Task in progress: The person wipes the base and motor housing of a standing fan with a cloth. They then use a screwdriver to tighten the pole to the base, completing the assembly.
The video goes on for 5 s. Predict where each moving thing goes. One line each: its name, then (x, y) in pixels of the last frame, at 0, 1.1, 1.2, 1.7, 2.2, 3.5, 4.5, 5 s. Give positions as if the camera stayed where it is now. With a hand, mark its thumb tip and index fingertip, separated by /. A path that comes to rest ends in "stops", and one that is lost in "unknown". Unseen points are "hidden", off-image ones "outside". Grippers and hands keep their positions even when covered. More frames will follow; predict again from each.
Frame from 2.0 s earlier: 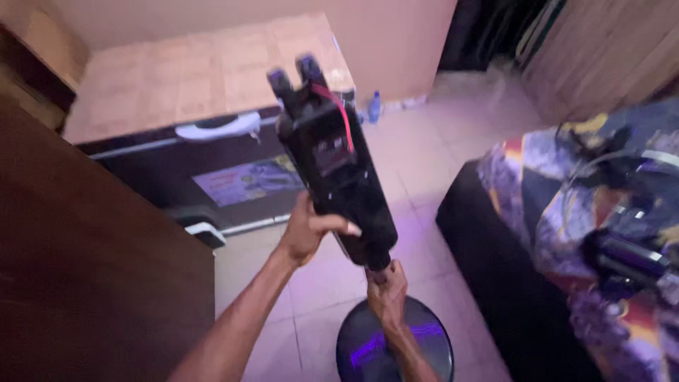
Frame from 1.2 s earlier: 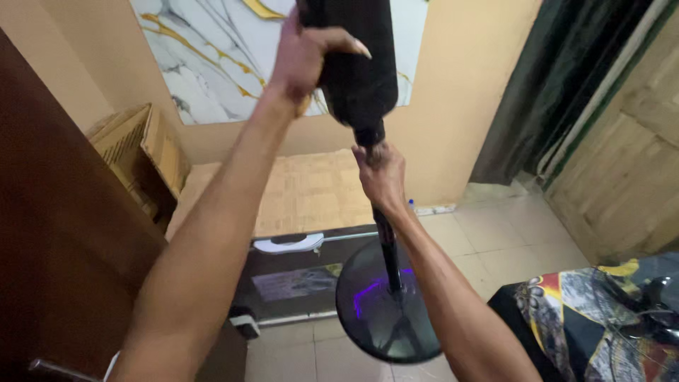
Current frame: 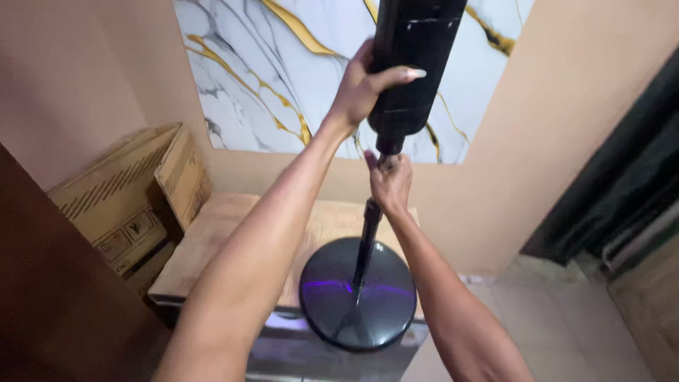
black fan control housing: (416, 48) (406, 28) (406, 27) (400, 52) (400, 34) (385, 24) (387, 23) (391, 18)
fan pole with round black base: (364, 257) (379, 234) (379, 228) (366, 208) (344, 205) (382, 216) (397, 211) (390, 211)
metal screw with black knob: hidden hidden hidden (403, 151) (417, 129) hidden hidden hidden
left hand: (411, 75)/(401, 46) (394, 46)/(389, 47) (395, 49)/(394, 43) (382, 36)/(398, 32) (405, 45)/(404, 30) (392, 28)/(381, 14) (398, 28)/(377, 11) (400, 35)/(384, 18)
right hand: (367, 156)/(381, 169) (370, 150)/(381, 146) (371, 149)/(383, 145) (404, 149)/(405, 145) (417, 126)/(424, 120) (379, 124)/(392, 130) (380, 119)/(382, 119) (378, 121)/(386, 122)

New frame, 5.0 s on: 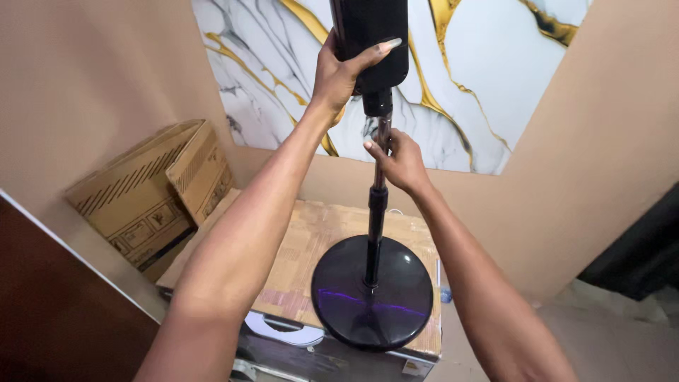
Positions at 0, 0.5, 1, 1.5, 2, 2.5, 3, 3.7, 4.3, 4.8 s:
black fan control housing: (373, 30) (388, 29) (396, 31) (399, 30) (409, 45) (405, 49) (409, 51) (418, 50) (423, 51) (438, 54)
fan pole with round black base: (373, 249) (373, 252) (375, 250) (371, 251) (378, 248) (381, 251) (375, 250) (375, 250) (352, 239) (356, 244)
left hand: (381, 52)/(368, 28) (397, 55)/(391, 29) (397, 59)/(398, 28) (407, 54)/(399, 31) (411, 74)/(408, 47) (410, 78)/(403, 52) (413, 83)/(408, 57) (416, 96)/(419, 78) (408, 114)/(421, 100) (419, 123)/(431, 115)
right hand: (369, 144)/(382, 145) (377, 140)/(387, 151) (380, 142)/(388, 149) (386, 142)/(392, 148) (385, 139)/(389, 149) (395, 151)/(407, 147) (419, 138)/(430, 132) (410, 136)/(414, 132) (428, 137)/(439, 129) (407, 130)/(419, 127)

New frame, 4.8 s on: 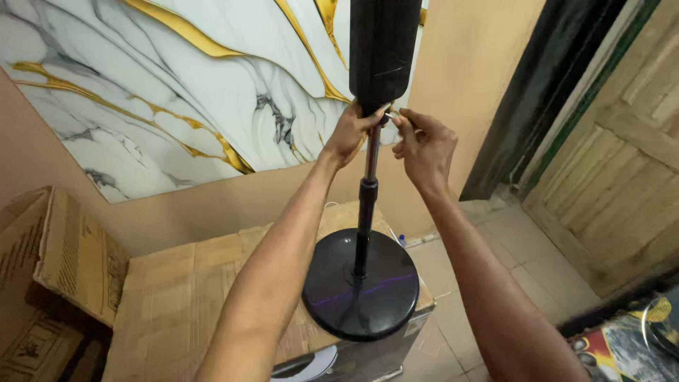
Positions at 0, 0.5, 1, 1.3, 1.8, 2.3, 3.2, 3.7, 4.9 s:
black fan control housing: (384, 42) (377, 42) (375, 49) (368, 49) (350, 49) (349, 45) (351, 47) (363, 54) (383, 60)
metal screw with black knob: (397, 119) (395, 126) (400, 123) (390, 118) (395, 123) (401, 119) (393, 122) (392, 124) (387, 128)
left hand: (384, 108)/(388, 99) (381, 111)/(378, 98) (371, 114)/(376, 102) (349, 108)/(367, 106) (334, 102)/(351, 101) (340, 103)/(353, 109) (333, 100)/(353, 107) (343, 100)/(365, 107) (355, 98)/(378, 108)
right hand: (398, 116)/(401, 111) (390, 130)/(388, 121) (392, 118)/(396, 113) (393, 122)/(395, 114) (393, 119)/(391, 112) (393, 117)/(397, 118) (390, 130)/(390, 109) (389, 127)/(392, 118) (380, 133)/(391, 119)

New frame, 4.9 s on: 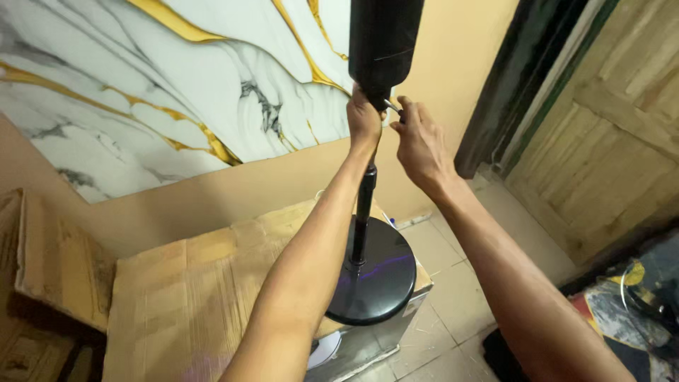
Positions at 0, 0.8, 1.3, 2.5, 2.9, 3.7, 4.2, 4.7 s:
black fan control housing: (384, 40) (384, 25) (370, 34) outside (334, 0) (354, 12) (361, 17) (363, 18)
fan pole with round black base: (361, 225) (362, 225) (366, 225) (376, 227) (376, 226) (378, 230) (374, 229) (370, 228)
left hand: (357, 81)/(380, 91) (359, 85)/(376, 86) (343, 81)/(368, 89) (336, 90)/(351, 93) (328, 89)/(345, 99) (338, 84)/(364, 98) (353, 86)/(365, 91) (348, 87)/(364, 93)
right hand: (391, 116)/(402, 101) (399, 104)/(398, 117) (396, 106)/(413, 94) (397, 104)/(402, 97) (400, 97)/(399, 101) (405, 110)/(411, 104) (400, 116)/(406, 107) (397, 105)/(408, 101)

